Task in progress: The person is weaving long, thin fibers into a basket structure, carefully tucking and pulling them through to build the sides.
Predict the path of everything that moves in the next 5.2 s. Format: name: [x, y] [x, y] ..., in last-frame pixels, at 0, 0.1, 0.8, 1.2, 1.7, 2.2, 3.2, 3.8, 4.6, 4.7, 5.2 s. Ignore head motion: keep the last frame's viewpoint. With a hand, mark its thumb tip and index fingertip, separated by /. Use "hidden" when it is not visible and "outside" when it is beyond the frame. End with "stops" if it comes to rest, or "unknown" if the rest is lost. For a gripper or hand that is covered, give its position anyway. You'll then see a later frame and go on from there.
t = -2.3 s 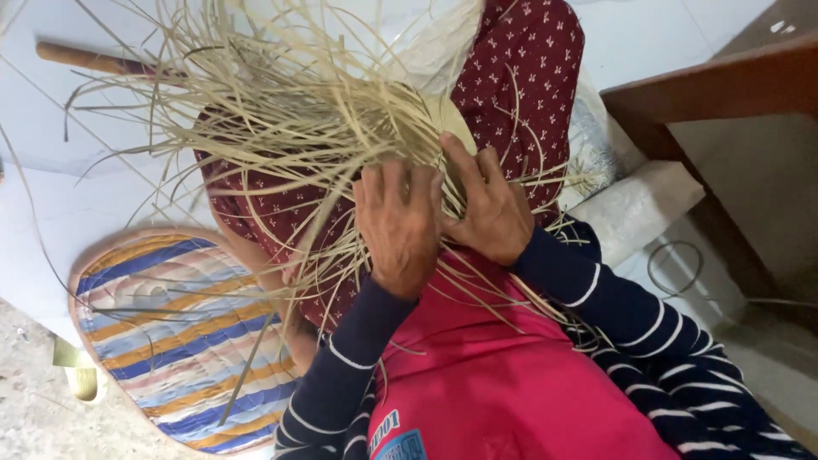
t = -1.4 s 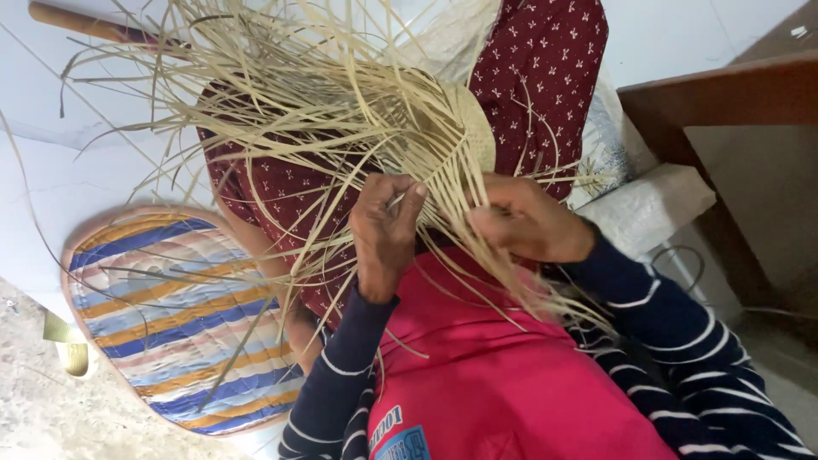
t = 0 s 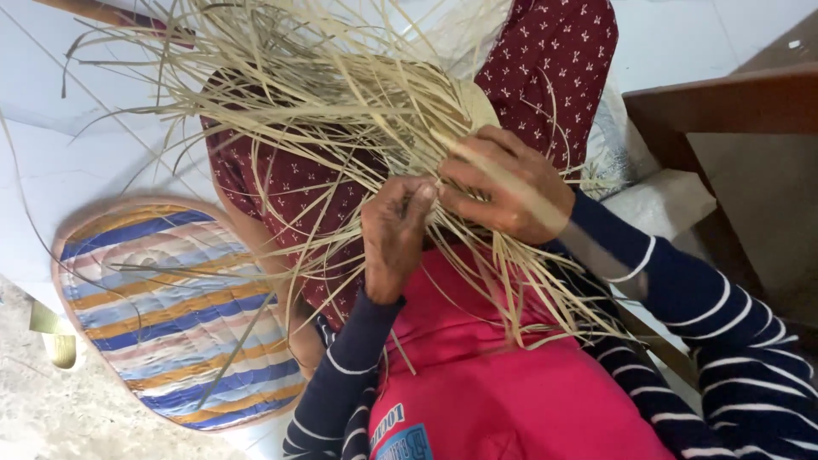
left hand: [428, 187]/[435, 192] [429, 184]/[433, 189] [430, 192]/[436, 191] [430, 190]/[436, 194] [443, 200]/[444, 200] [448, 194]/[443, 202] [439, 196]/[439, 195] [446, 191]/[446, 200] [436, 200]/[438, 195] [437, 207]/[441, 198] [452, 208]/[444, 201]
right hand: [437, 196]/[445, 191] [436, 191]/[441, 187] [440, 175]/[431, 171] [446, 192]/[448, 194] [451, 177]/[436, 187] [445, 183]/[442, 188] [458, 183]/[455, 174] [456, 188]/[455, 143] [462, 186]/[447, 184] [466, 198]/[461, 189] [451, 185]/[433, 175]

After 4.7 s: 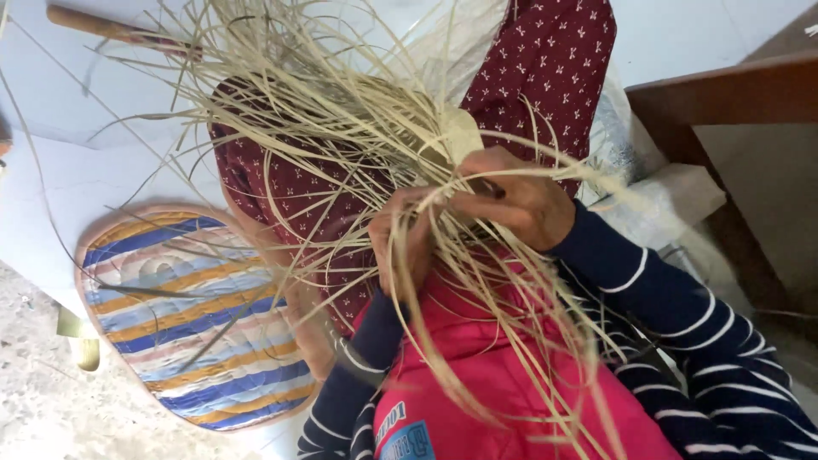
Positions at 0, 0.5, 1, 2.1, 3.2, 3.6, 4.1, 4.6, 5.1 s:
left hand: [434, 209]/[438, 200] [449, 210]/[441, 203] [446, 207]/[440, 211] [442, 187]/[442, 192] [442, 178]/[439, 201] [444, 203]/[438, 194] [433, 202]/[428, 189] [278, 119]/[305, 131] [404, 140]/[411, 166]
right hand: [461, 200]/[456, 191] [446, 187]/[427, 178] [450, 189]/[442, 193] [465, 196]/[456, 190] [457, 206]/[451, 202] [447, 176]/[451, 175] [462, 254]/[430, 246] [483, 300]/[476, 296] [547, 238]/[560, 250]

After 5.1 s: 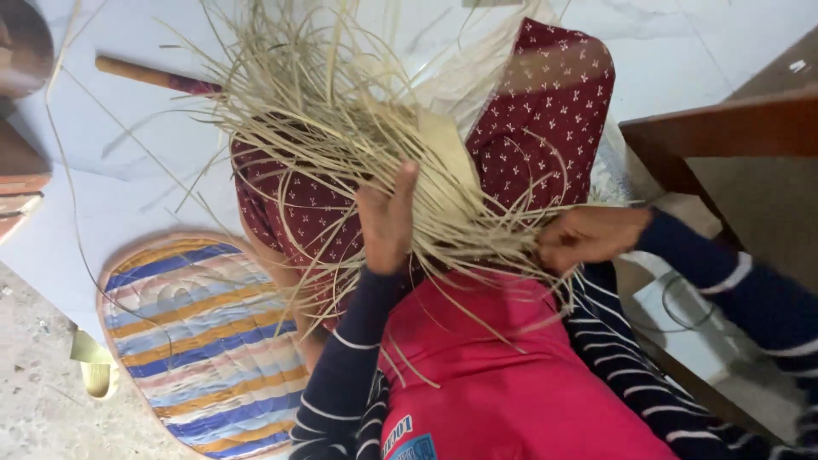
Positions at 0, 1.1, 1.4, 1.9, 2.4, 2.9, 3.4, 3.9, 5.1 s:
left hand: [409, 164]/[415, 188] [432, 156]/[418, 212] [438, 238]/[425, 203] [237, 241]/[238, 227] unknown
right hand: [544, 256]/[557, 269] [446, 246]/[458, 171] [455, 232]/[457, 161] [463, 239]/[463, 171] [449, 252]/[447, 188] [435, 240]/[440, 196] [481, 223]/[459, 187] [464, 177]/[439, 156] [633, 57]/[664, 25]

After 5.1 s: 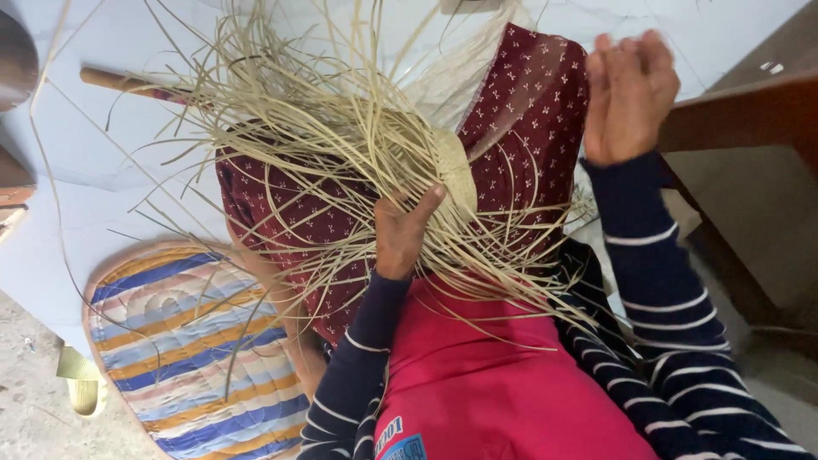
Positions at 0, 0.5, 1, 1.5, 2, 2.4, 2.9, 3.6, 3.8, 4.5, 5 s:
partly woven straw basket with long loose fibers: [415, 172] [411, 166] [411, 164] [411, 165] [419, 168] [414, 164] [414, 166] [430, 166] [438, 172] [432, 173] [425, 170]
left hand: [439, 191]/[433, 196] [446, 186]/[426, 189] [457, 187]/[428, 194] [456, 174]/[417, 202] [448, 179]/[416, 194] [448, 179]/[439, 176] [454, 184]/[440, 169] [459, 178]/[450, 185] [461, 183]/[422, 158] [447, 192]/[414, 188] [444, 191]/[429, 211]
right hand: [611, 59]/[641, 27] [455, 206]/[439, 207] [444, 188]/[438, 171] [460, 168]/[459, 162] [541, 124]/[550, 104] [454, 172]/[443, 159] [457, 187]/[453, 177] [468, 191]/[469, 193] [399, 288]/[408, 291] [394, 317]/[394, 316] [433, 238]/[466, 172]

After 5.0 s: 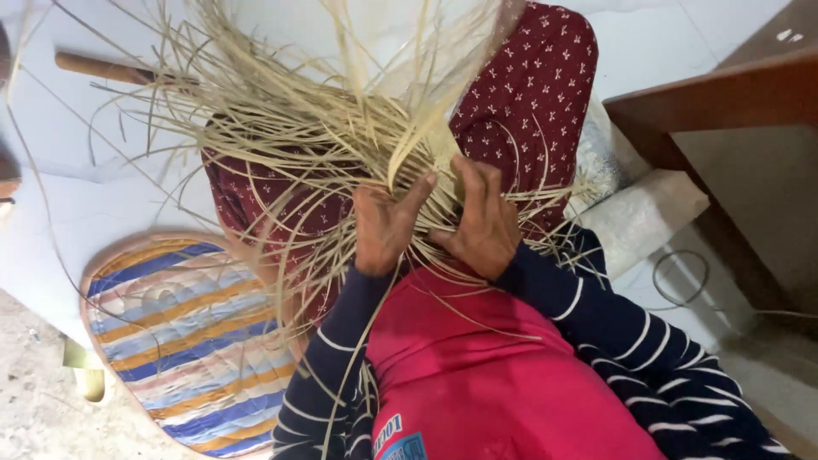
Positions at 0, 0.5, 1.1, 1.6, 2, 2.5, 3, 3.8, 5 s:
partly woven straw basket with long loose fibers: [412, 156] [406, 155] [403, 158] [393, 156] [391, 153] [388, 151] [392, 151] [399, 153] [402, 153]
left hand: [431, 178]/[416, 199] [397, 211]/[392, 191] [388, 209]/[394, 218] [387, 210]/[393, 216] [388, 210]/[396, 216] [388, 212]/[396, 211] [397, 207]/[395, 209] [398, 209]/[404, 210] [411, 216]/[411, 217]
right hand: [423, 226]/[455, 157] [423, 212]/[448, 166] [423, 238]/[456, 217] [425, 180]/[413, 184] [421, 178]/[404, 187] [390, 197]/[389, 199] [387, 199]/[393, 197] [405, 221]/[408, 211] [396, 201]/[409, 200]

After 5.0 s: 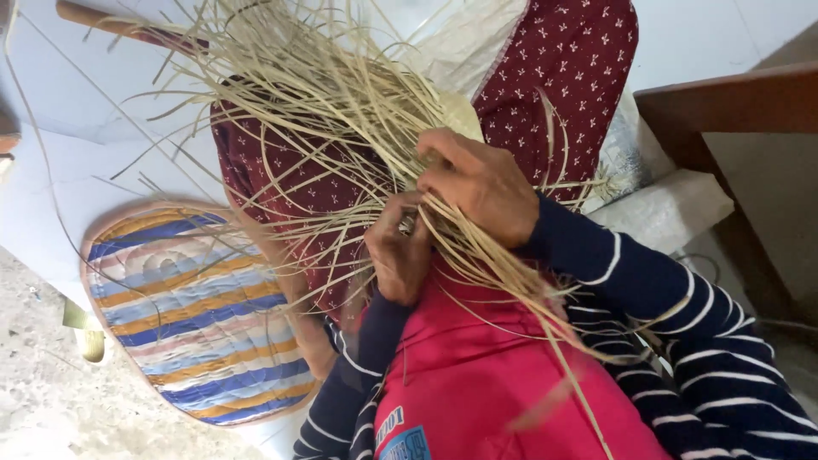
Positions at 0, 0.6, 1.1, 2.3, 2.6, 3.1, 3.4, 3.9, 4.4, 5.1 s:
left hand: [428, 204]/[428, 205] [426, 197]/[426, 189] [429, 197]/[431, 191] [442, 202]/[442, 195] [445, 203]/[444, 194] [444, 196]/[445, 194] [452, 207]/[450, 204] [444, 194]/[447, 189] [449, 191]/[452, 191] [428, 195]/[445, 188]
right hand: [416, 188]/[430, 188] [438, 203]/[430, 197] [451, 201]/[437, 199] [449, 204]/[443, 168] [449, 192]/[446, 189] [459, 202]/[453, 192] [448, 177]/[454, 179] [456, 192]/[455, 192] [467, 191]/[456, 192] [448, 182]/[449, 173]

